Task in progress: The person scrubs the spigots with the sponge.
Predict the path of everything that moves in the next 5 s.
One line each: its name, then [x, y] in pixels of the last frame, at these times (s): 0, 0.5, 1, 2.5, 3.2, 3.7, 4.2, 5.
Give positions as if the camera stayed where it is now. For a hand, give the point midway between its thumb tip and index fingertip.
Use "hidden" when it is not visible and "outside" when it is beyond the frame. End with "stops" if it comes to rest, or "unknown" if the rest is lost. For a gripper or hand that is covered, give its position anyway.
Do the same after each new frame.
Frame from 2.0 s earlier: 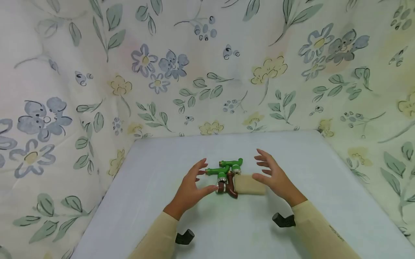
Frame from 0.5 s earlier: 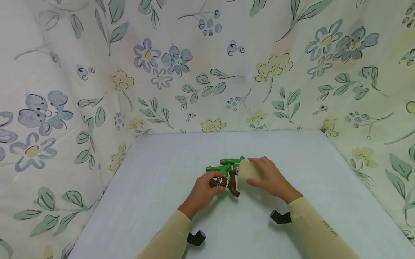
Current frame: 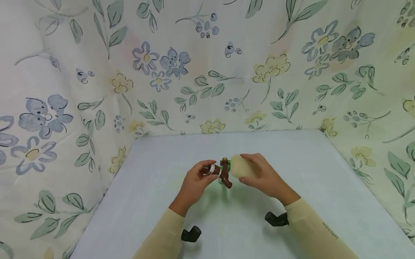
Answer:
beige sponge: [241, 168] [232, 175] [238, 167] [235, 175] [241, 168] [237, 174] [232, 179] [236, 177]
right hand: [241, 168] [230, 176] [237, 167] [233, 174] [239, 167] [236, 172] [230, 179] [233, 176]

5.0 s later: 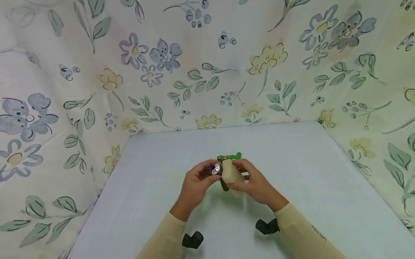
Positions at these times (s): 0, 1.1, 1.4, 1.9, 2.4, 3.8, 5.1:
beige sponge: [232, 176] [236, 169] [234, 172] [227, 180] [234, 175] [238, 170] [235, 176]
left hand: [217, 170] [218, 173] [218, 172] [214, 169] [210, 166] [212, 170] [210, 167]
right hand: [229, 174] [234, 167] [232, 170] [226, 180] [233, 173] [237, 165] [233, 173]

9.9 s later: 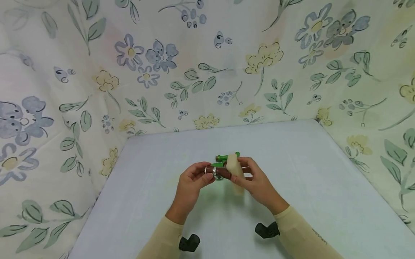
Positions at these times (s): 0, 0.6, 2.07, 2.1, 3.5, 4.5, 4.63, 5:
left hand: [210, 171] [208, 170] [220, 180] stops
right hand: [234, 169] [232, 172] [234, 164] [234, 163] [227, 171] [234, 168] [231, 169] [227, 174]

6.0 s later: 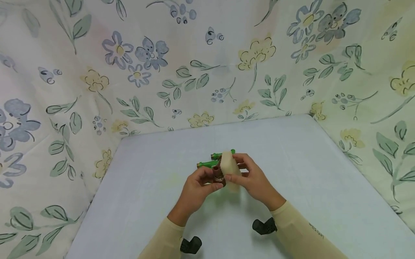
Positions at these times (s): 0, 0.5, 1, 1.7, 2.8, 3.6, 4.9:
brown spigot: [219, 173] [216, 170] [213, 162] [211, 165] [209, 163] stops
beige sponge: [230, 170] [228, 174] [226, 175] [225, 179] [224, 179] stops
left hand: [219, 182] [219, 180] [215, 176] [215, 173] [212, 172] [212, 174] [212, 169]
right hand: [229, 166] [227, 170] [224, 173] [222, 174] [222, 174] [222, 172] [219, 176]

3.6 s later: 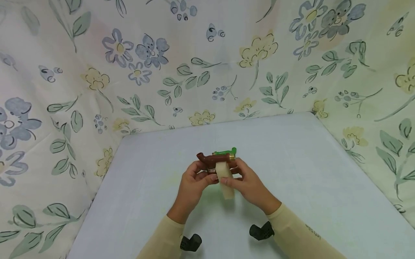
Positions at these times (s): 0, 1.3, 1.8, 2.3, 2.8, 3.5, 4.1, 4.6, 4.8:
brown spigot: [211, 161] [213, 159] [216, 164] [217, 165] [206, 161] [213, 160] [203, 164] stops
left hand: [213, 172] [213, 168] [216, 172] [217, 172] [213, 167] [216, 169] [206, 162] stops

